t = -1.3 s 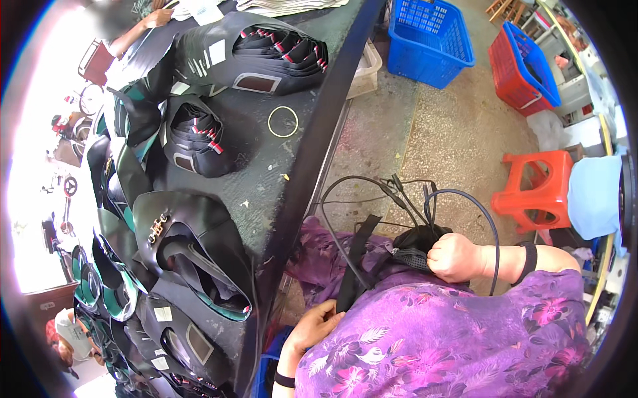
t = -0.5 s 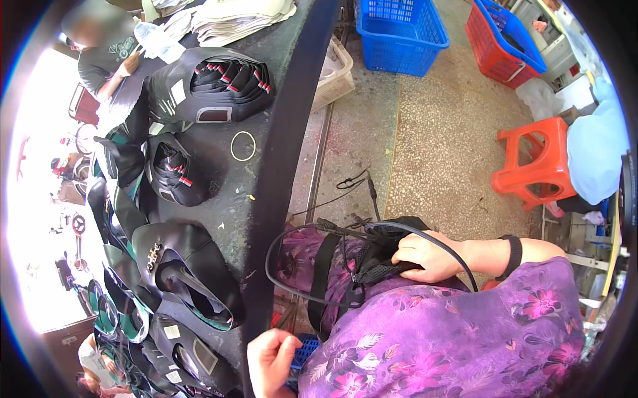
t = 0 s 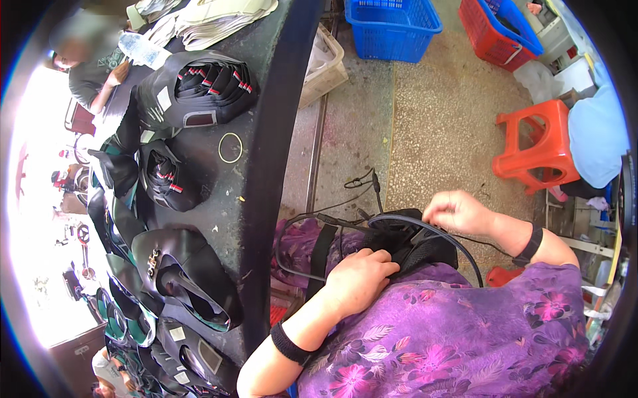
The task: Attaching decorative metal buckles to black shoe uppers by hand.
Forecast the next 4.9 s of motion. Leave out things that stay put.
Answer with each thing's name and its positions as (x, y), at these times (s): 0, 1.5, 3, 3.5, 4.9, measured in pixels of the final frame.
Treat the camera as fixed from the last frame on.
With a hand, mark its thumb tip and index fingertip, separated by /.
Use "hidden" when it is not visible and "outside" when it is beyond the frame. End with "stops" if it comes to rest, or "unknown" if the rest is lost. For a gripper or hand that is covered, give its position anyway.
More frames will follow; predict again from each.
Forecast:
left hand: (386, 283)/(394, 266) (406, 276)/(415, 249) (354, 243)/(347, 219) (382, 274)/(388, 265) (391, 281)/(402, 266)
right hand: (435, 227)/(426, 224) (415, 218)/(419, 212) (408, 217)/(407, 207) (411, 232)/(387, 212) (419, 222)/(412, 215)

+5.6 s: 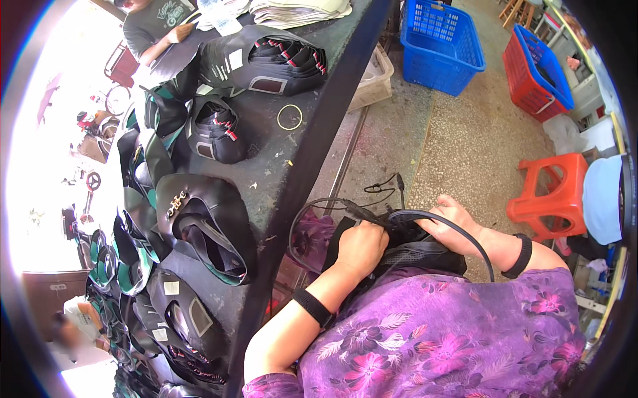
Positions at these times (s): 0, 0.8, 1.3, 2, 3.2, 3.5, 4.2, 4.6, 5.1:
left hand: (385, 235)/(376, 238) (400, 239)/(393, 244) (398, 239)/(392, 240) (388, 240)/(383, 240) (386, 252)/(387, 243) (389, 256)/(388, 249) (386, 258)/(381, 251) (389, 258)/(387, 248) (366, 276)/(371, 263)
right hand: (433, 232)/(422, 223) (418, 237)/(415, 224) (418, 246)/(412, 225) (418, 241)/(409, 222) (426, 250)/(407, 230) (445, 245)/(423, 236) (463, 259)/(462, 260) (449, 234)/(454, 244) (449, 243)/(457, 245)

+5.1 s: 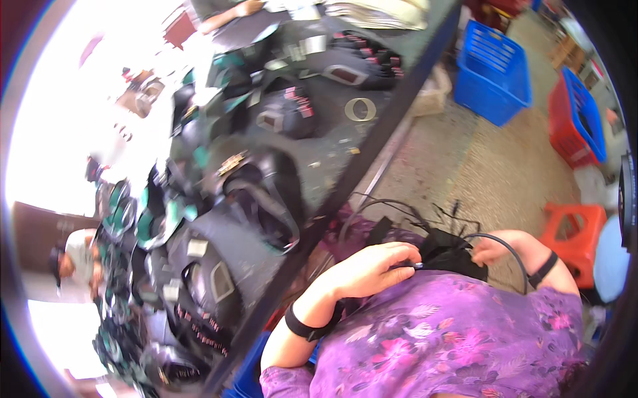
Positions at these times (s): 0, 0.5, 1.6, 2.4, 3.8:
stack of black shoe uppers with gold buckle: (256, 194) (256, 194) (263, 181) (273, 183) (285, 183)
left hand: (408, 271)/(413, 260) (286, 275)/(272, 262) (292, 251)/(294, 249) (293, 248)/(294, 240) (293, 259)/(302, 246)
right hand: (477, 260)/(482, 265) (393, 170)/(392, 163) (303, 224)/(304, 222) (313, 230)/(309, 228) (328, 245)/(310, 233)

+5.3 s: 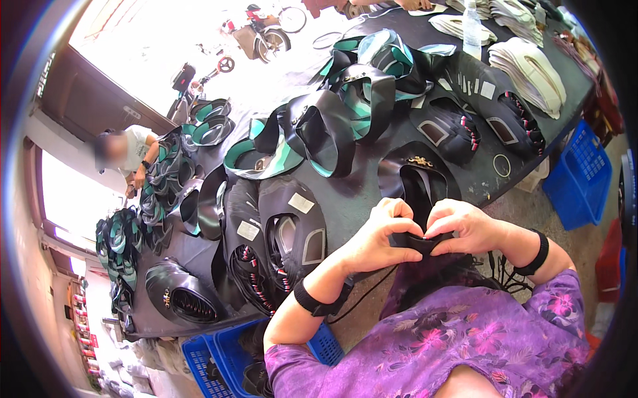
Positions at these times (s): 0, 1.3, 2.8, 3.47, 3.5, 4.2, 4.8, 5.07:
stack of black shoe uppers with gold buckle: (419, 191) (418, 192) (402, 205) (406, 212) (407, 212) (415, 217) (425, 205) (422, 207)
left hand: (415, 262)/(419, 239) (423, 257)/(421, 237) (385, 270)/(378, 262) (371, 261)/(370, 258) (371, 261)/(369, 258) (378, 266)/(375, 261) (395, 279)/(392, 273) (394, 279)/(390, 274)
right hand: (435, 257)/(427, 240) (436, 257)/(429, 239) (419, 209)/(406, 209) (424, 207)/(407, 208) (426, 207)/(409, 208) (437, 240)/(417, 206) (434, 221)/(425, 207) (438, 211)/(428, 202)

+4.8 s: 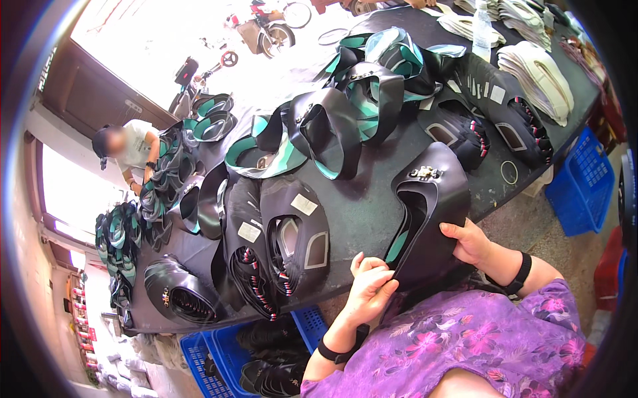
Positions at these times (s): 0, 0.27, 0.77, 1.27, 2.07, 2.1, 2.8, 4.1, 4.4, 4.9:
stack of black shoe uppers with gold buckle: (431, 211) (427, 212) (428, 210) (429, 217) (404, 210) (405, 210) (406, 201) (439, 218) (439, 221) (439, 224)
left hand: (398, 285)/(395, 278) (397, 285)/(393, 279) (398, 288)/(394, 281) (407, 293)/(405, 286) (403, 304)/(411, 285) (404, 302)/(413, 284) (432, 269)/(431, 231) (427, 242)/(422, 231) (428, 258)/(422, 233) (434, 257)/(422, 236)
right hand: (440, 227)/(431, 213) (444, 217)/(434, 207) (452, 207)/(443, 193) (452, 194)/(443, 185) (430, 178)/(419, 177) (427, 176)/(417, 175) (450, 280)/(449, 262) (491, 242)/(501, 230) (490, 252)/(489, 241) (486, 271)/(489, 259)

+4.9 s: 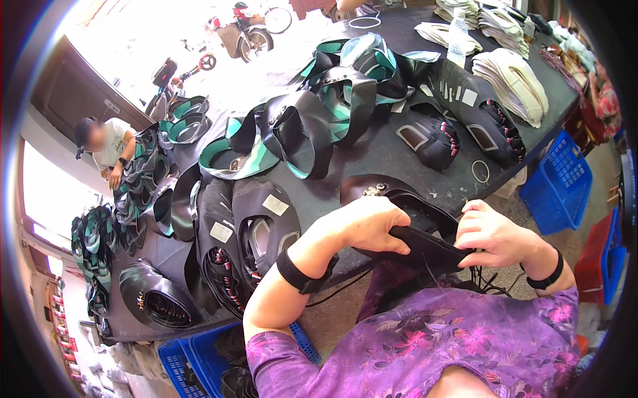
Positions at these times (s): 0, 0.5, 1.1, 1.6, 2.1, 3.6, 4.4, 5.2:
stack of black shoe uppers with gold buckle: (411, 221) (407, 216) (396, 213) (384, 206) (382, 200) (382, 252) (360, 196) (355, 195)
left hand: (407, 253)/(393, 233) (415, 251)/(398, 231) (346, 223)/(360, 217) (373, 235)/(366, 210) (360, 219)/(366, 209) (350, 258)/(374, 239) (375, 245)/(383, 222) (301, 226)/(297, 228)
right hand: (460, 265)/(463, 253) (449, 260)/(449, 249) (415, 267)/(409, 245) (407, 272)/(400, 249) (405, 276)/(395, 253) (452, 244)/(402, 239) (403, 247)/(384, 210) (358, 236)/(345, 222)

